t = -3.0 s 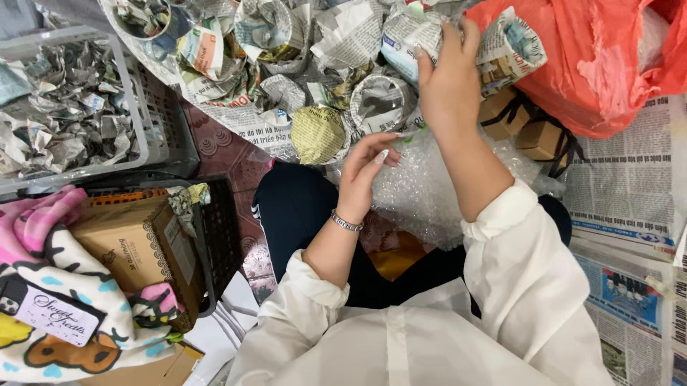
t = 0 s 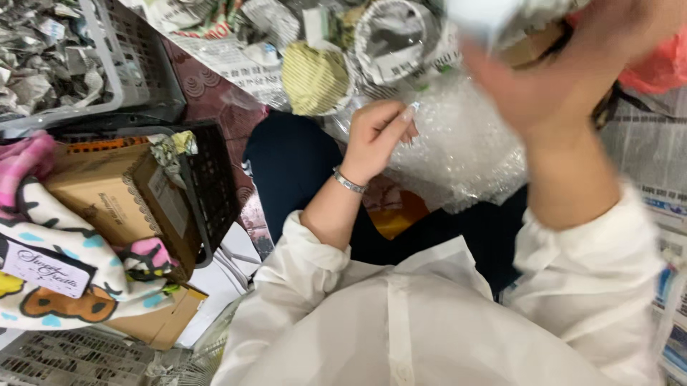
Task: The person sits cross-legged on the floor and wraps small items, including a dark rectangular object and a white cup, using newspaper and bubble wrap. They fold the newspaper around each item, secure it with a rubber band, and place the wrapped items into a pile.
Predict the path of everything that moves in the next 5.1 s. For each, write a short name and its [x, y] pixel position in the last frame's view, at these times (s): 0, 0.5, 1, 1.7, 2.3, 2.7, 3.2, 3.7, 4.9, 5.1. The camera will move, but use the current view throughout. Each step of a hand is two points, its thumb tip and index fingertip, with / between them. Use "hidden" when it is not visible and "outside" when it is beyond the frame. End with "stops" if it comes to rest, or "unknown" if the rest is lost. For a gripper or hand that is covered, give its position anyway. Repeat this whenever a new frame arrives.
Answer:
white ceramic cup: [479, 15] [471, 147] [477, 149] [487, 172] stops
crumpled newspaper sheet: hidden [479, 156] [530, 135] [471, 205] [468, 215] [466, 212] [452, 200] [451, 193] [443, 197] [443, 183]
left hand: [410, 111]/[411, 128] [467, 171]/[468, 123] [461, 180]/[472, 119] [455, 223]/[454, 186] [441, 240]/[448, 231] [447, 237]/[454, 200] [433, 208]/[434, 200] [423, 191]/[411, 198] [362, 177]/[384, 165] [379, 194]/[379, 157]
right hand: [473, 46]/outside [470, 179]/[490, 139] [544, 142]/[545, 133] [476, 208]/[516, 194] [505, 198]/[500, 184] [499, 197]/[521, 178] [437, 228]/[471, 195] [458, 201]/[490, 175] [513, 191]/[503, 195] [497, 182]/[492, 175]

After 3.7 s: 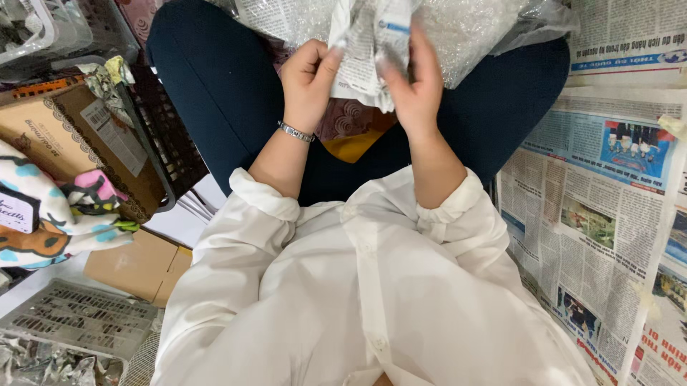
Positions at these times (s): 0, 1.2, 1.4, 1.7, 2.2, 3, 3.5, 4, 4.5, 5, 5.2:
crumpled newspaper sheet: [370, 48] [362, 54] [374, 56] [362, 67] [348, 62] [346, 52] [374, 50] [374, 58] [361, 84] stops
left hand: [340, 51]/[332, 67] [257, 28]/[283, 15] [272, 40]/outside [319, 62]/[314, 59] [335, 71]/[302, 6] [281, 23]/[287, 23] [299, 31]/[306, 23] [351, 71]/[324, 58] [384, 90]/[395, 60] [389, 117]/[387, 39] [388, 116]/[387, 40]
right hand: [379, 57]/[406, 12] [445, 41]/[434, 49] [432, 42]/[426, 36] [411, 52]/[404, 45] [395, 73]/[386, 56] [392, 72]/[390, 50] [446, 46]/[448, 26] [416, 43]/[414, 32] [404, 48]/[406, 27] [402, 55]/[404, 36] [415, 54]/[414, 35]

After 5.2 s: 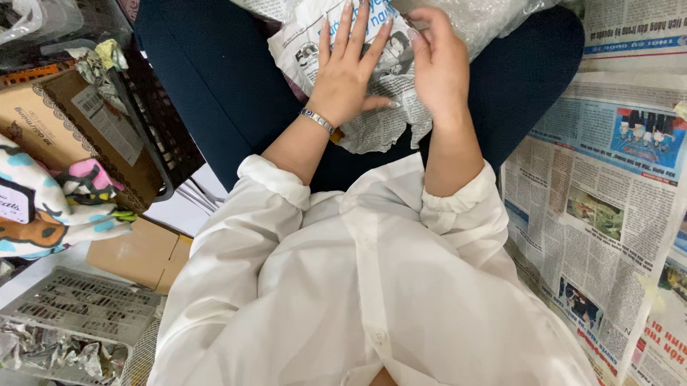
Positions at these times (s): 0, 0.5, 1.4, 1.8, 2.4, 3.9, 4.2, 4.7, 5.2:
white ceramic cup: hidden hidden hidden hidden [423, 7] [380, 7] outside [378, 4] [374, 4]
crumpled newspaper sheet: [360, 73] [352, 67] [354, 63] [359, 66] [394, 71] [384, 68] [361, 62] [359, 47] [351, 35]
left hand: [388, 104]/[388, 23] [395, 91]/[383, 23] [398, 91]/[403, 38] [395, 80]/[396, 26] [415, 27]/outside [382, 47]/outside [378, 37]/outside [338, 59]/outside [359, 106]/[352, 89]
right hand: [417, 38]/[417, 17] [371, 36]/outside [405, 12]/outside unknown

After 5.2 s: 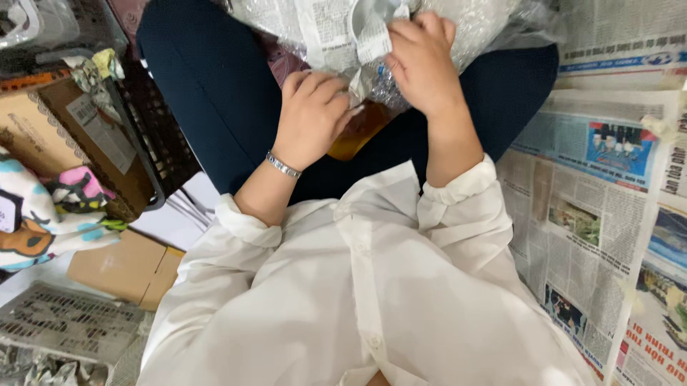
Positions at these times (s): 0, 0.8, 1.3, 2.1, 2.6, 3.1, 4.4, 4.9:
crumpled newspaper sheet: [349, 48] [381, 19] [364, 18] [369, 22] [364, 25] [362, 27] [369, 24] [371, 20]
left hand: [355, 114]/[349, 98] [374, 20]/outside [371, 64]/[374, 36] [376, 66]/[379, 28] [372, 73]/[377, 49] [369, 74]/[374, 52] [360, 22]/[350, 18] [367, 49]/[369, 35]
right hand: [386, 55]/[380, 44] [384, 39]/[395, 51] [393, 39]/[395, 26] [423, 7]/[418, 10] [402, 12]/[401, 5] [401, 14]/outside [383, 33]/[398, 41] [378, 26]/outside

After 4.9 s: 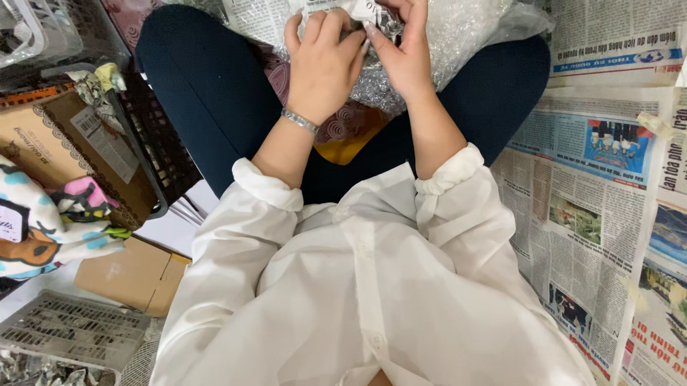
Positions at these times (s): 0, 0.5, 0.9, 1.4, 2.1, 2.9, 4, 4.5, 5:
crumpled newspaper sheet: [363, 21] [361, 33] [357, 33] [350, 35] [363, 25] [358, 34] [364, 45] [353, 53] [342, 66]
left hand: [360, 51]/[361, 37] [331, 44]/[350, 73] [303, 22]/[283, 22] outside/[284, 1] [355, 46]/[365, 31] [362, 85]/[334, 17] [357, 64]/[367, 28] [354, 60]/[343, 18] [331, 67]/[339, 31]
right hand: [370, 28]/outside [367, 29]/outside [368, 29]/outside [366, 31]/[375, 0] [378, 33]/[377, 1] [387, 12]/outside [377, 27]/[367, 23] [365, 33]/[360, 26] [348, 60]/[347, 12]

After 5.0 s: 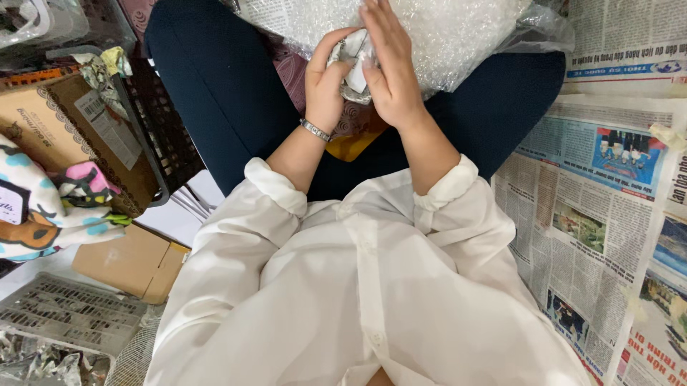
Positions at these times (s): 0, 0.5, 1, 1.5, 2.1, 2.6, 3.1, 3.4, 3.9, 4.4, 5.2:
crumpled newspaper sheet: [355, 66] [347, 91] [339, 111] [340, 106] [352, 90] [386, 64] [384, 65] [380, 66] [370, 70] [391, 62] [393, 65]
left hand: [344, 67]/[354, 31] [343, 74]/[362, 62] [355, 65]/[363, 83] [350, 58]/[363, 65] [307, 37]/[356, 28] [362, 74]/[354, 38] [401, 102]/[377, 36] [384, 92]/[374, 39] [371, 66]/[366, 38] [392, 101]/[364, 29] [377, 96]/[380, 35]
right hand: [363, 61]/[365, 13] [333, 120]/[357, 98] [328, 130]/[337, 105] [330, 124]/[341, 98] [343, 102]/[338, 61] [410, 44]/[391, 22] [417, 41]/[386, 19] [408, 38]/[377, 28] [395, 43]/[373, 32] [423, 34]/[391, 23] [419, 31]/[388, 28]

